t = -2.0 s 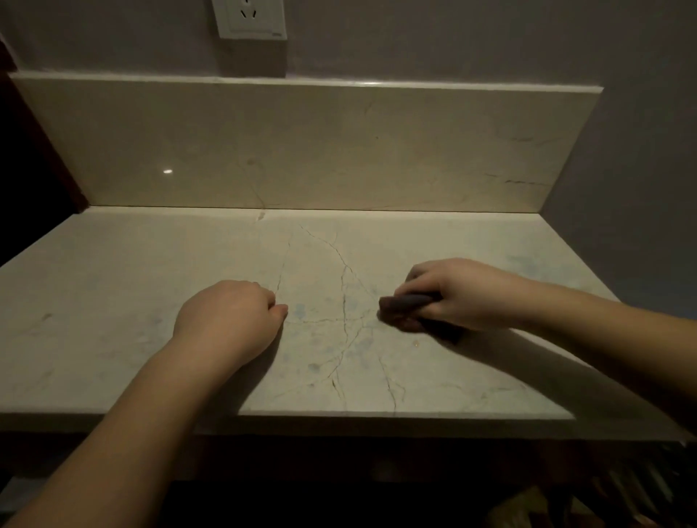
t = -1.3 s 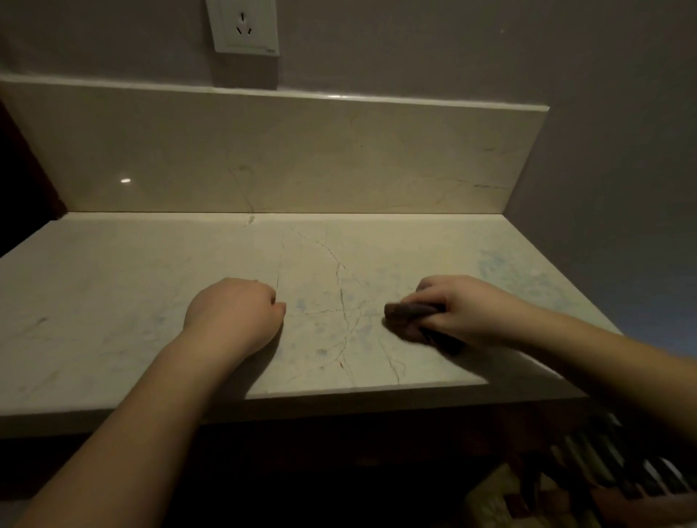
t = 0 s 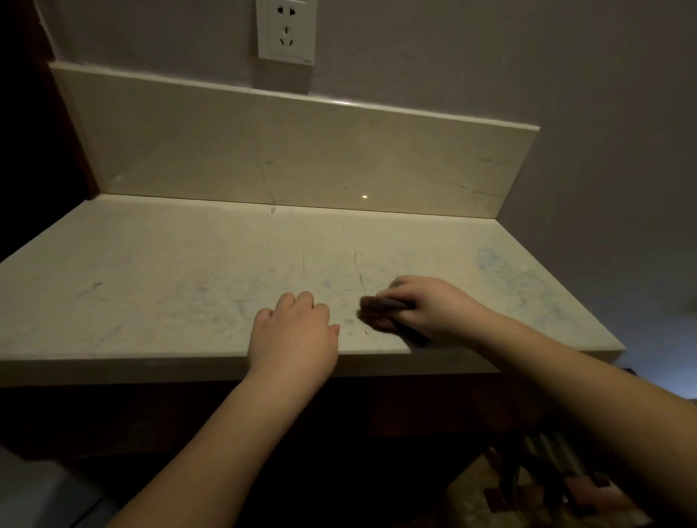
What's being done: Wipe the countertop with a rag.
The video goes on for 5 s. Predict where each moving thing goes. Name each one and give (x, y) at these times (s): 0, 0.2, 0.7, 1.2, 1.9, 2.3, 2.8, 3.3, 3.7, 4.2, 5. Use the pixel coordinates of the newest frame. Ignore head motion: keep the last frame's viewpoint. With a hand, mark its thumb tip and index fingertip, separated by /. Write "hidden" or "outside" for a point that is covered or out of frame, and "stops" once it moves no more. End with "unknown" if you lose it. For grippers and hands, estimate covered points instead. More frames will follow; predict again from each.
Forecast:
dark brown rag: (388, 314) (365, 311) (401, 321) (435, 298) (436, 273) (459, 305) (400, 224) (434, 234) (414, 217) (425, 213) (445, 263)
left hand: (337, 310)/(325, 309) (333, 309)/(326, 309) (323, 313)/(322, 312) (326, 310)/(324, 312) (373, 273)/(353, 286) (401, 284)/(381, 285) (411, 288)/(382, 279) (409, 288)/(383, 290) (409, 286)/(382, 287) stops
right hand: (383, 305)/(366, 298) (359, 305)/(345, 298) (398, 318)/(383, 309) (432, 295)/(418, 288) (436, 268)/(420, 263) (455, 302)/(435, 296) (407, 223)/(399, 226) (433, 230)/(432, 238) (412, 217)/(413, 224) (431, 211)/(434, 217) (446, 260)/(430, 259)

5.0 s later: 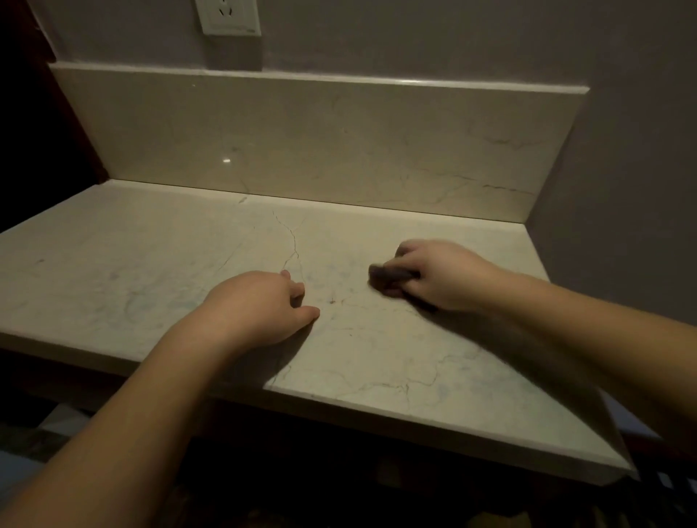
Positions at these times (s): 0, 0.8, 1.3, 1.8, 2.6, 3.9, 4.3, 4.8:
dark brown rag: (392, 279) (383, 378) (378, 394) (377, 396) (440, 368) (462, 270) (474, 330) (473, 284)
left hand: (318, 304)/(301, 294) (294, 292)/(294, 300) (285, 301)/(292, 303) (280, 307)/(292, 306) (300, 291)/(301, 296) (398, 323)/(387, 329) (401, 318)/(380, 335) (403, 317)/(378, 337)
right hand: (389, 276)/(376, 271) (382, 372)/(358, 360) (374, 390)/(352, 375) (371, 392)/(354, 371) (422, 355)/(424, 351) (458, 271)/(450, 266) (466, 326)/(449, 317) (474, 282)/(457, 275)

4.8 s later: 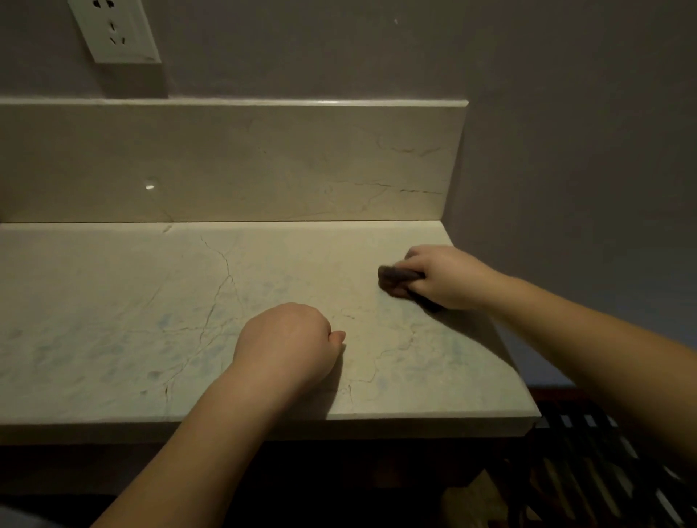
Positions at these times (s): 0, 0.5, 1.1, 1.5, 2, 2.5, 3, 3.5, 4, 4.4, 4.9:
dark brown rag: (401, 281) (368, 232) (413, 219) (412, 254) (404, 233) (425, 236) (433, 227) (444, 253) (458, 293) (426, 257) (423, 298)
left hand: (339, 322)/(320, 345) (340, 323)/(318, 348) (335, 328)/(324, 340) (340, 333)/(327, 345) (340, 329)/(327, 341) (338, 324)/(323, 340) (338, 320)/(323, 334) stops
right hand: (401, 279)/(387, 275) (368, 231)/(369, 235) (416, 215)/(416, 219) (413, 249)/(400, 246) (398, 234)/(395, 232) (420, 230)/(415, 227) (431, 224)/(424, 219) (445, 251)/(431, 243) (459, 289)/(440, 279) (429, 255)/(414, 247) (425, 294)/(404, 284)

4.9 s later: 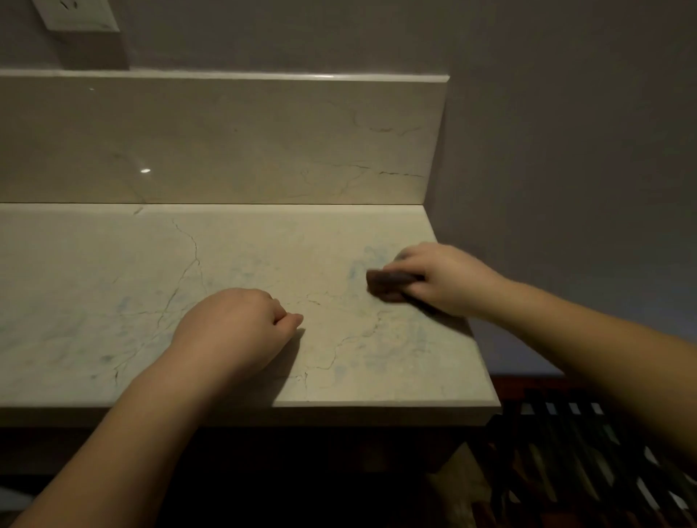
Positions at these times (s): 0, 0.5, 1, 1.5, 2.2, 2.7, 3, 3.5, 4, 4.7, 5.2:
dark brown rag: (393, 284) (408, 377) (430, 269) (426, 297) (443, 340) (268, 360) (157, 359) (156, 491) outside outside outside
left hand: (299, 306)/(287, 319) (301, 305)/(287, 320) (299, 302)/(286, 312) (299, 304)/(285, 318) (297, 317)/(295, 319) (199, 340)/(208, 341) (126, 345)/(132, 370) (80, 379)/(94, 400) outside outside outside
right hand: (394, 280)/(374, 270) (414, 369)/(381, 363) (430, 267)/(413, 259) (425, 294)/(406, 288) (438, 336)/(429, 327) (270, 361)/(268, 345) (158, 356)/(162, 337) (151, 500)/(148, 470) (369, 520)/(350, 490) outside outside

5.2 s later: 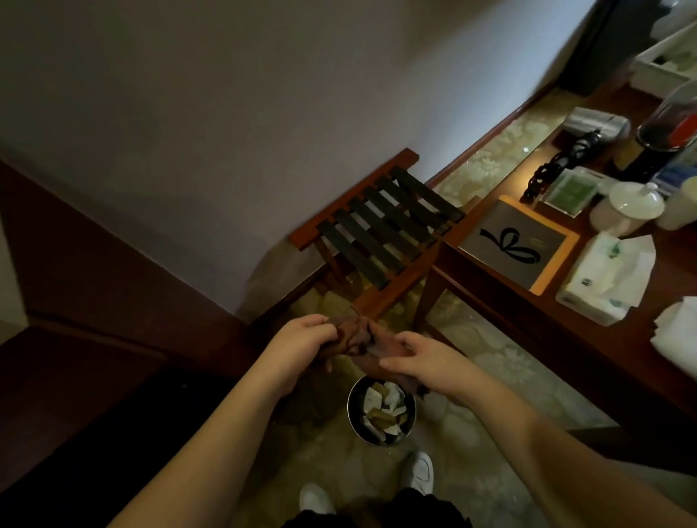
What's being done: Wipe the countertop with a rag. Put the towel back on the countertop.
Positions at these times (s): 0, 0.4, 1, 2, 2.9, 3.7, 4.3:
dark brown rag: (364, 344) (381, 323) (377, 302) (380, 298) (380, 298) hidden hidden
folded white towel: (680, 335) (680, 335) (680, 335) (680, 335) (680, 335) outside outside
left hand: (335, 335)/(343, 341) (345, 301)/(350, 299) (352, 278)/(351, 275) (375, 263)/(377, 262) outside outside/(677, 332) outside
right hand: (378, 360)/(379, 348) (408, 337)/(406, 336) (393, 310)/(398, 314) (434, 315)/(432, 315) outside outside outside

